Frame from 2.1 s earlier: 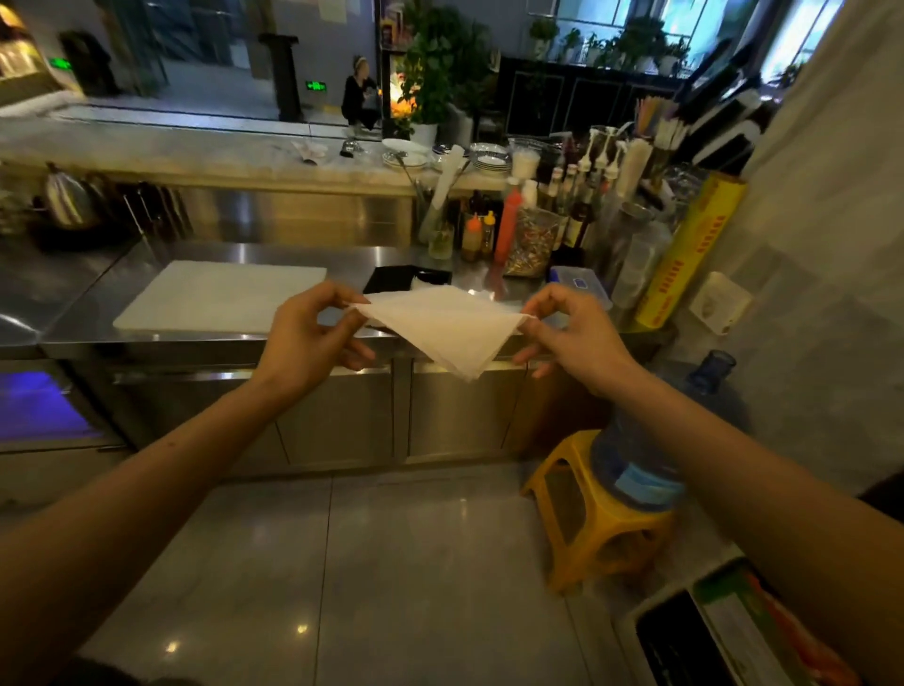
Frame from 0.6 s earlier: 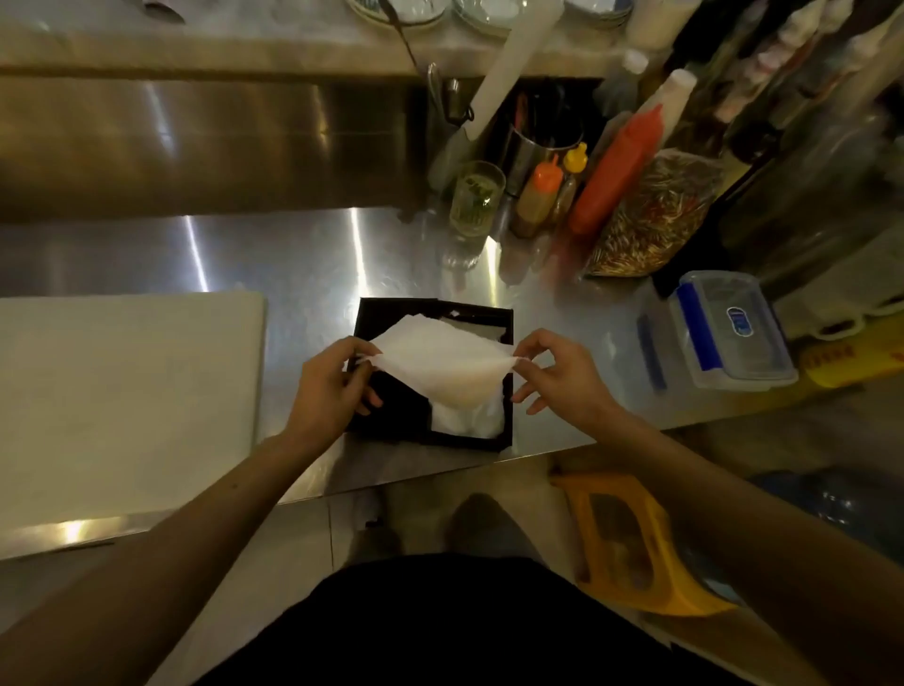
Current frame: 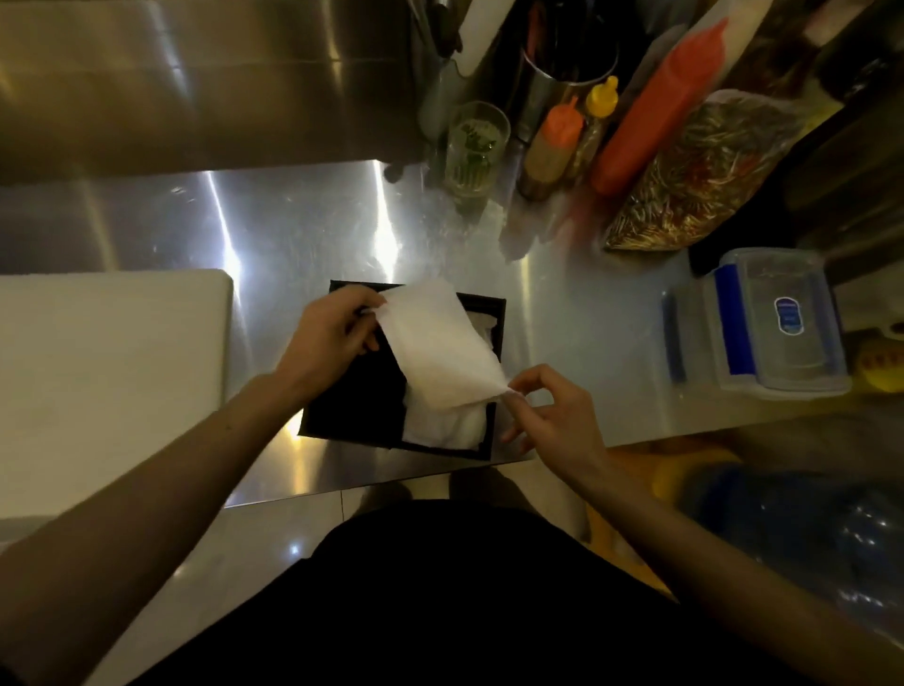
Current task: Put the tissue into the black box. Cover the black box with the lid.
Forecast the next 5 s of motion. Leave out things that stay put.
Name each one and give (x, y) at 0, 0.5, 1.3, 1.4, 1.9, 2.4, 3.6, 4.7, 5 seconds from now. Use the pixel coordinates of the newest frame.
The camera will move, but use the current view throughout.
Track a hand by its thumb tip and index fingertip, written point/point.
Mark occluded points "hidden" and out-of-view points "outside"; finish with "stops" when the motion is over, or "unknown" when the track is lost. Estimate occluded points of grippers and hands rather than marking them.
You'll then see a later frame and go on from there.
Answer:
white tissue sheet: (439, 344) (450, 365) (444, 356) (446, 356) (455, 387) (453, 395) (441, 357) (451, 370) (451, 370)
stack of white tissues: (446, 423) (446, 423) (439, 424) (443, 422) (451, 401) (448, 410) (440, 372) (451, 375) (451, 375)
left hand: (369, 314)/(384, 306) (417, 307)/(431, 300) (446, 371)/(420, 354) (452, 373)/(428, 363) (451, 384)/(452, 346) (443, 399)/(449, 340) (363, 375)/(352, 332) (311, 346)/(331, 340) (340, 338)/(362, 348)
right hand: (507, 394)/(511, 392) (478, 432)/(482, 434) (464, 361)/(465, 328) (470, 354)/(472, 318) (462, 345)/(452, 279) (463, 356)/(438, 341) (418, 363)/(437, 318) (468, 372)/(499, 358) (498, 368)/(494, 367)

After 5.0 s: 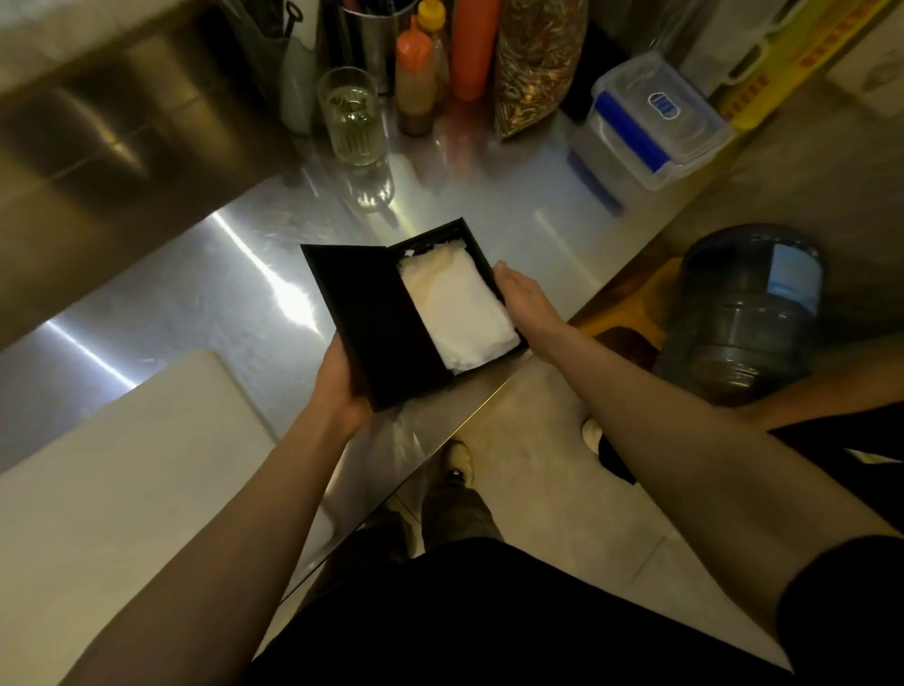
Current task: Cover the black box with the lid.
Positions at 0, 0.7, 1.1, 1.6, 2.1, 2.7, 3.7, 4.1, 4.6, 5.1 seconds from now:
black tissue box with hinged lid: (421, 311) (450, 295) (446, 300) (444, 305) (349, 292) (332, 384) (323, 402) stops
stack of white tissues: (459, 310) (459, 310) (459, 310) (459, 310) (459, 310) (459, 310) (357, 351) (358, 346) (362, 358) (360, 363)
left hand: (359, 319)/(377, 323) (445, 302)/(404, 293) (435, 326)/(394, 295) (430, 331)/(396, 295) (259, 310)/(289, 299) (321, 408)/(294, 381) (345, 433)/(305, 395) stops
right hand: (497, 263)/(489, 274) (505, 272)/(470, 291) (486, 291)/(474, 286) (482, 299)/(479, 283) (435, 297)/(420, 261) (383, 345)/(375, 324) (353, 377)/(355, 355) (360, 378)/(363, 356) (344, 371)/(347, 373) (340, 366)/(343, 363)

